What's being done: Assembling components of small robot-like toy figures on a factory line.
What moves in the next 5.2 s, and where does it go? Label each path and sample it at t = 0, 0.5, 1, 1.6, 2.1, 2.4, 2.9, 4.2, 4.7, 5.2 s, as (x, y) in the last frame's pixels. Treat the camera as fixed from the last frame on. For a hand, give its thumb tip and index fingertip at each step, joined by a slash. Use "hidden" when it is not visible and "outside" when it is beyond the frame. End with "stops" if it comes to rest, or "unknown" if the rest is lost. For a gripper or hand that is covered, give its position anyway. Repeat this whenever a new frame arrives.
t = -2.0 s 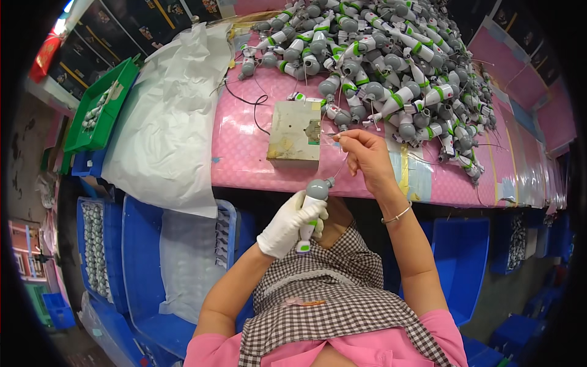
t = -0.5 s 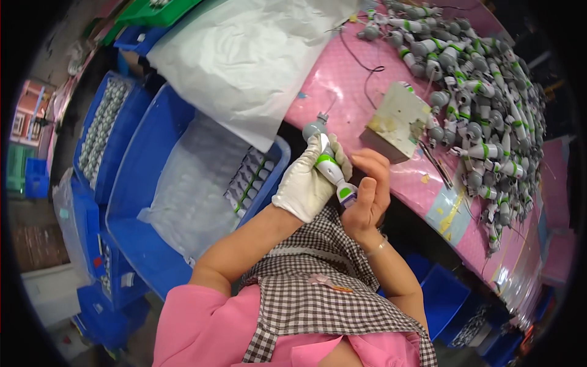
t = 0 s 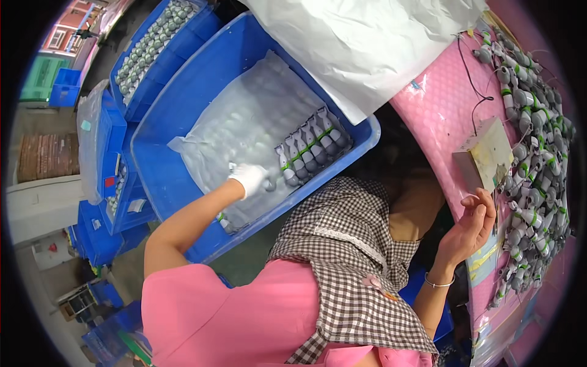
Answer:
white and green toy robot arm: (257, 178) hidden hidden hidden hidden hidden hidden hidden hidden (273, 173)
white and green toy robot arm: (531, 218) (531, 218) (530, 220) (502, 212) (496, 194) (469, 191) (427, 216) (467, 186) (438, 163) (239, 168)
left hand: (264, 181)/(264, 174) (275, 182)/(274, 179) (272, 128)/(272, 118) (519, 195)/(518, 188) (504, 171)/(505, 161) (479, 142)/(496, 173) (447, 172)/(455, 208) (486, 177)/(483, 177) (442, 131)/(466, 153) (257, 174)/(259, 166)
right hand: (482, 208)/(482, 194) (528, 241)/(530, 233) (523, 222)/(531, 211) (475, 236)/(494, 236) (471, 243)/(488, 222) (467, 234)/(473, 218) (503, 203)/(498, 187) (494, 177)/(486, 184) (509, 193)/(501, 183) (499, 221)/(496, 212)

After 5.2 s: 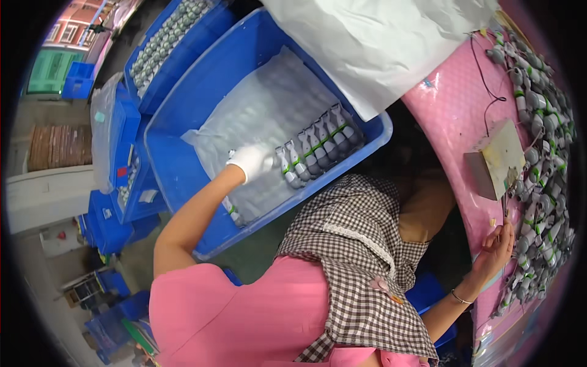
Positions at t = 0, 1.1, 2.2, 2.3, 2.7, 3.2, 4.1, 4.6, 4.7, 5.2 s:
white and green toy robot arm: hidden (544, 212) (490, 201) (489, 202) (473, 201) (469, 200) (477, 214) (475, 180) (473, 181) (455, 232)
small thin pick tool: hidden hidden hidden hidden (508, 229) (469, 209) (474, 217) (507, 214) hidden hidden
left hand: (270, 168)/(273, 160) (277, 118)/(278, 107) (477, 194)/(481, 165) (475, 195)/(479, 168) (460, 200)/(455, 178) (458, 202)/(450, 176) (458, 218)/(459, 186) (468, 119)/(497, 152) (470, 122)/(495, 158) (462, 174)/(469, 219)
right hand: (508, 227)/(506, 218) (521, 215)/(527, 215) (505, 218)/(504, 223) (505, 217)/(504, 222) (508, 224)/(509, 227) (466, 213)/(468, 213) (474, 222)/(474, 225) (508, 216)/(510, 214) (511, 221)/(514, 218) (513, 210)/(508, 192)

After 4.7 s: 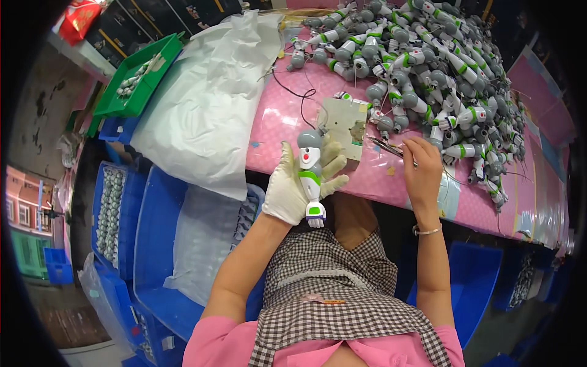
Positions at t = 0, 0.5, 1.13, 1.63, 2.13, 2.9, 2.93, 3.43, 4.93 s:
white and green toy robot arm: (309, 175) (328, 218) (338, 213) (329, 172) (333, 169) (192, 255) (198, 263) hidden hidden
white and green toy robot arm: (464, 118) (464, 118) (464, 118) (464, 118) (464, 118) hidden hidden hidden (338, 147)
left hand: (280, 143)/(325, 138) (312, 176)/(357, 192) (349, 199)/(355, 199) (339, 158)/(343, 155) (340, 151)/(347, 152) (196, 241)/(205, 240) (203, 255)/(205, 253) (250, 284)/(249, 284) (319, 133)/(321, 123)
right hand: (405, 149)/(406, 144) (382, 145)/(371, 140) (378, 146)/(373, 144) (371, 140)/(371, 137) (372, 138)/(374, 136) (354, 182)/(345, 167) (361, 174)/(352, 161) (389, 167)/(382, 159) (391, 179)/(368, 161)

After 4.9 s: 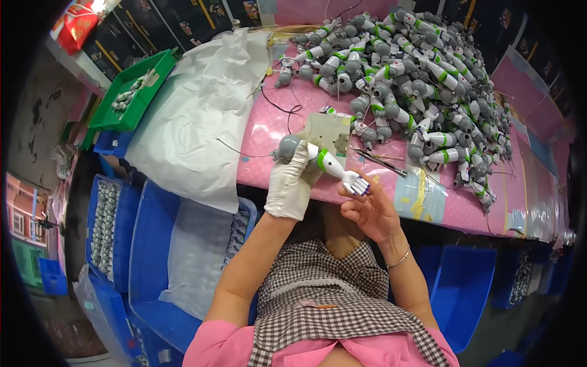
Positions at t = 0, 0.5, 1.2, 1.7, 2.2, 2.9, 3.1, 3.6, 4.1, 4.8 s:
white and green toy robot arm: (323, 160) (298, 153) (302, 161) (296, 159) (291, 173) (324, 232) (319, 211) (313, 194) (315, 183) (309, 194)
small thin pick tool: hidden hidden (315, 165) (333, 161) (382, 153) hidden hidden hidden hidden hidden
left hand: (303, 146)/(305, 138) (287, 151)/(274, 145) (296, 167)/(279, 164) (284, 166)/(267, 157) (256, 144)/(292, 132) (318, 195)/(349, 206) (338, 208)/(335, 195) (328, 184)/(328, 180) (323, 164)/(327, 162) (284, 176)/(299, 173)
right hand: (373, 187)/(351, 171) (388, 156)/(391, 155) (322, 171)/(324, 165) (341, 165)/(343, 163) (388, 156)/(389, 153) (373, 152)/(364, 150) (368, 156)/(358, 156) (352, 151)/(355, 150) (349, 149)/(357, 154) (308, 213)/(302, 193)

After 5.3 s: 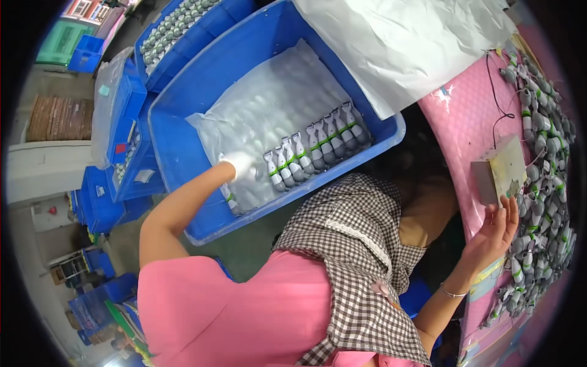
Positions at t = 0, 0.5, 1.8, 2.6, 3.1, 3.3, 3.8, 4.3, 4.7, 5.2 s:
white and green toy robot arm: hidden hidden (483, 177) (477, 182) (468, 178) (467, 179) (438, 209) (449, 191) (457, 183) (464, 181)
left hand: (254, 172)/(255, 163) (254, 181)/(256, 179) (511, 168)/(514, 160) (497, 149)/(511, 173) (496, 160)/(500, 174) (486, 141)/(498, 173) (473, 165)/(477, 215) (478, 216)/(474, 206) (485, 205)/(482, 195) (498, 199)/(493, 191)
right hand: (503, 214)/(510, 200) (530, 243)/(535, 237) (490, 249)/(493, 215) (457, 237)/(475, 220) (452, 231)/(466, 215) (453, 231)/(467, 217) (511, 217)/(509, 200) (513, 207)/(509, 198) (507, 198)/(503, 195) (505, 197)/(503, 199)

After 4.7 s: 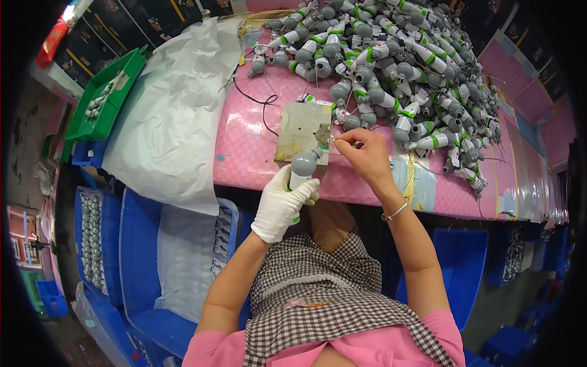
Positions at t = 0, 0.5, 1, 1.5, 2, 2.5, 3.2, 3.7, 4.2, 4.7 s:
white and green toy robot arm: (298, 186) (300, 177) (300, 176) (151, 242) hidden hidden hidden hidden hidden hidden
white and green toy robot arm: (347, 118) hidden hidden hidden hidden (346, 119) (323, 80) (297, 104) (308, 111) (269, 131)
left hand: (313, 181)/(311, 174) (312, 165)/(313, 160) (308, 162)/(313, 159) (168, 237)/(161, 230) (197, 220)/(199, 214) (178, 216)/(171, 211) (336, 86)/(351, 62) (316, 104)/(323, 87) (320, 116)/(325, 97) (246, 110)/(264, 101)
right hand: (337, 141)/(335, 141) (336, 141)/(340, 143) (334, 140)/(343, 144) (361, 177)/(356, 173) (393, 174)/(390, 175) (349, 130)/(356, 115) (358, 91)/(371, 82) (405, 126)/(399, 121) (386, 141)/(389, 127) (364, 158)/(363, 154)

